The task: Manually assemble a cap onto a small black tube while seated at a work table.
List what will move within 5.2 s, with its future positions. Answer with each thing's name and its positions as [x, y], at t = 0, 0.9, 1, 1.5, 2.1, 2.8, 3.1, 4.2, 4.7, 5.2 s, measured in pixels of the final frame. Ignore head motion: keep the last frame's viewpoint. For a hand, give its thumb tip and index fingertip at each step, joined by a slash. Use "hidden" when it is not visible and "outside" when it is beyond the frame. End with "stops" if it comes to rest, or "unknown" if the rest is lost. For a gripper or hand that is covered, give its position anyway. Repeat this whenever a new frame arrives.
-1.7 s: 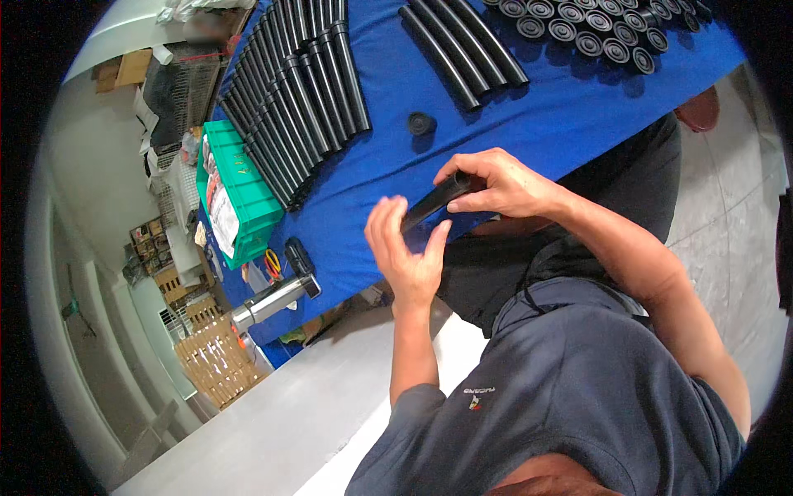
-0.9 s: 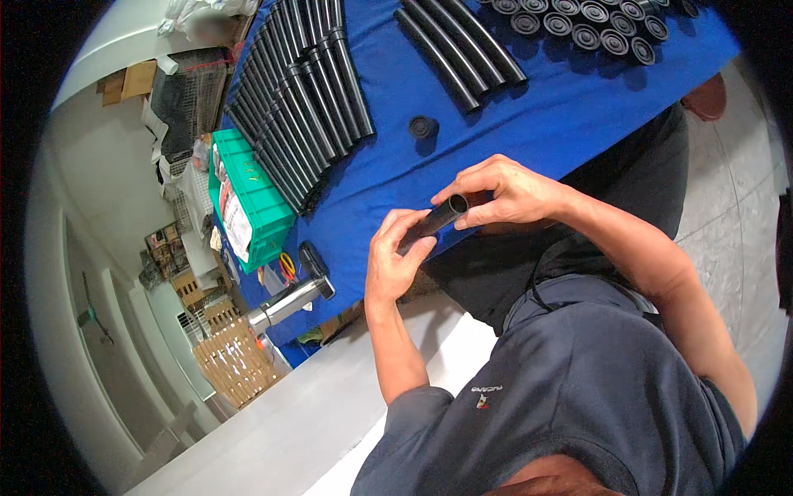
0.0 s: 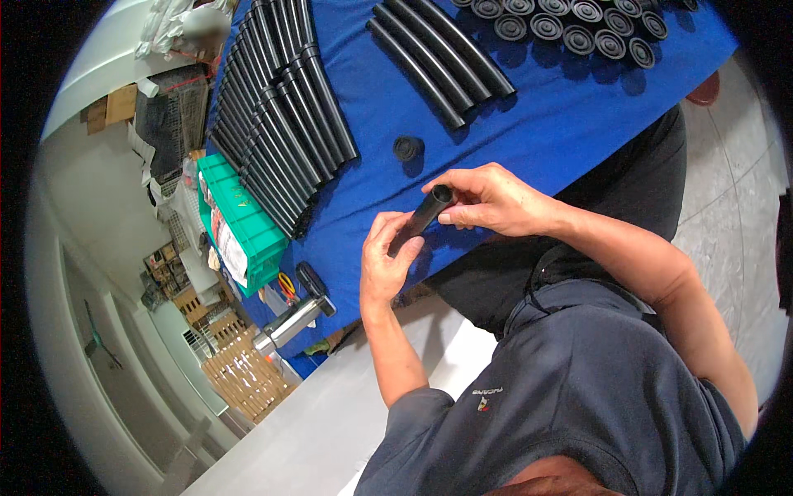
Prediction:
black plastic tube: [418, 221] [407, 233] [419, 230] [417, 230] [414, 232] [426, 245] [393, 236] [384, 217] [383, 219] [384, 213]
round black cap: [408, 149] [408, 149] [408, 149] [408, 149] [408, 149] [408, 149] [408, 149] [446, 162] stops
left hand: [422, 239]/[413, 216] [374, 239]/[387, 222] [383, 241]/[403, 225] [400, 248]/[416, 227] [424, 258]/[409, 234] [455, 276]/[466, 256] [399, 235]/[404, 212] [413, 197]/[398, 186] stops
right hand: [443, 221]/[434, 198] [451, 245]/[425, 211] [454, 238]/[426, 211] [446, 236]/[431, 206] [449, 249]/[429, 214] [456, 244]/[447, 215] [442, 215]/[433, 185] [447, 180]/[434, 153] stops

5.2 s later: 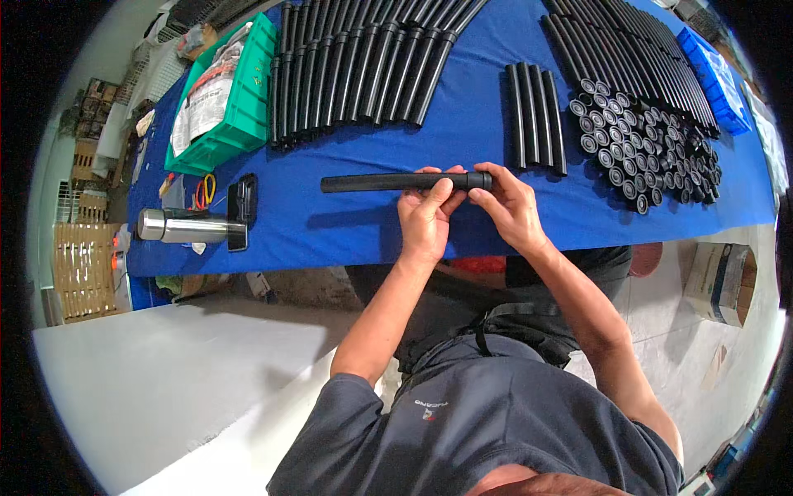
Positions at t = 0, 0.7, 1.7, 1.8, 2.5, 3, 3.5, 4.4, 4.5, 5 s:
black plastic tube: [401, 182] [422, 189] [415, 200] stops
round black cap: [480, 181] [494, 200] [484, 217] [492, 210] [499, 211] [493, 212] [493, 221] stops
left hand: [445, 182]/[437, 168] [408, 192]/[406, 175] [401, 200]/[398, 184] [407, 201]/[401, 184] [417, 200]/[415, 182] stops
right hand: [473, 191]/[478, 170] [469, 207]/[473, 185] [461, 224]/[467, 195] [466, 221]/[471, 196] [474, 216]/[478, 204] [470, 218]/[469, 204] [465, 227]/[472, 198] stops

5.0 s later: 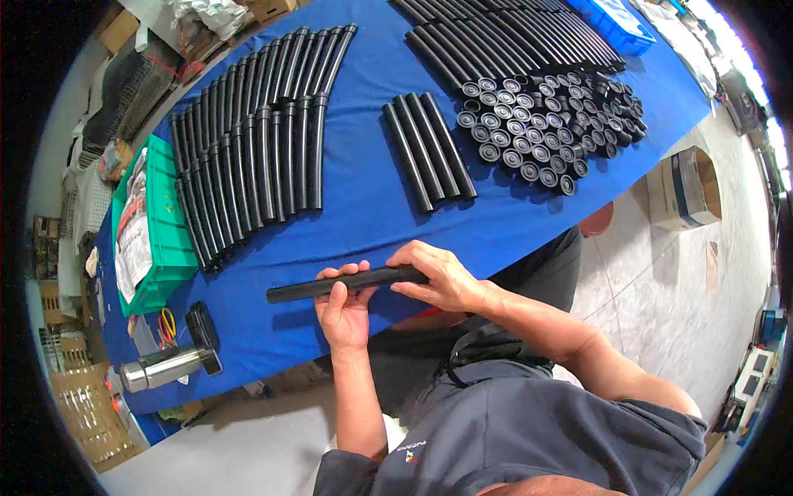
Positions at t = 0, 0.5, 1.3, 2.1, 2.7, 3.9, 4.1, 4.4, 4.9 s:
black plastic tube: [344, 283] [345, 282] [311, 282] [303, 288] [309, 285] stops
round black cap: [416, 274] [415, 276] [356, 255] [356, 261] [356, 265] hidden hidden hidden [355, 265]
left hand: [340, 285]/[334, 270] [333, 284]/[330, 268] [295, 296]/[292, 279] [290, 303]/[287, 283] stops
right hand: [397, 288]/[393, 262] [397, 290]/[390, 264] [350, 273]/[342, 253] [350, 285]/[335, 263] [356, 286]/[341, 265] [356, 288]/[335, 265] stops

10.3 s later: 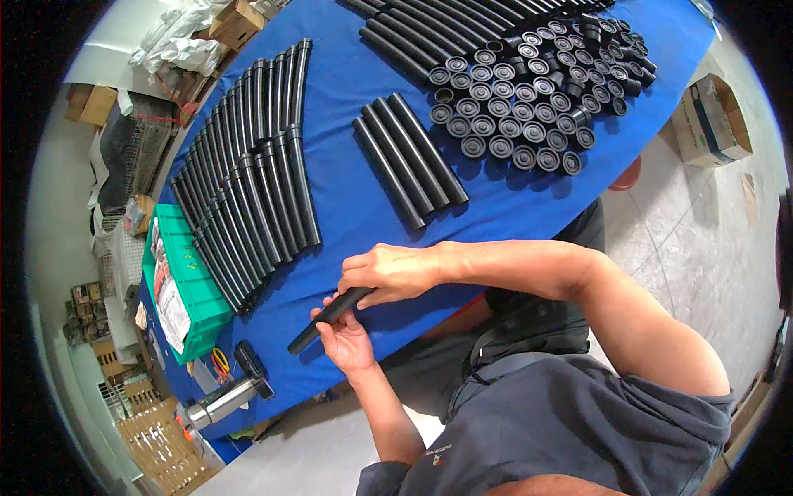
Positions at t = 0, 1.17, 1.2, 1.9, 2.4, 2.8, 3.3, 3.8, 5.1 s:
black plastic tube: [327, 317] [333, 314] [334, 315] [332, 315] [330, 304] [337, 308] [314, 291] [165, 205] [182, 208]
round black cap: hidden [379, 278] [379, 276] [376, 279] [374, 255] [372, 258] [329, 245] [151, 173] [170, 186]
left hand: [318, 328]/[314, 311] [334, 318]/[324, 305] [334, 318]/[324, 305] [334, 317]/[326, 305] [306, 336]/[304, 318] [340, 328]/[318, 312] [309, 318]/[292, 307] [170, 204]/[165, 211] [188, 201]/[182, 206]
right hand: [369, 308]/[349, 294] [376, 302]/[351, 281] [378, 300]/[352, 279] [373, 296]/[351, 283] [364, 280]/[355, 269] [363, 280]/[356, 272] [366, 287]/[342, 251] [380, 300]/[354, 274] [386, 303]/[366, 286]

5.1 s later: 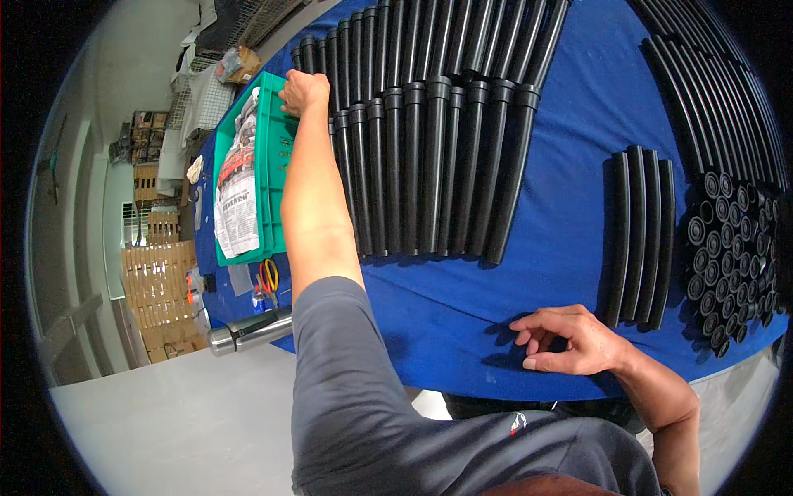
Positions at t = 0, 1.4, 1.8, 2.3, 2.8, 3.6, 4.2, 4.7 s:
black plastic tube: [621, 239] [613, 241] [558, 224] [561, 218] [559, 220] [563, 221] [567, 221] [570, 221]
left hand: [314, 79]/[302, 80] [599, 249]/[604, 203] [564, 206]/[544, 164] [571, 203]/[549, 170] [566, 204]/[545, 173] [575, 208]/[555, 178] [579, 207]/[559, 178] [582, 208]/[561, 178]
right hand: [528, 363]/[516, 329] [503, 371]/[519, 353] [502, 377]/[516, 356] unknown

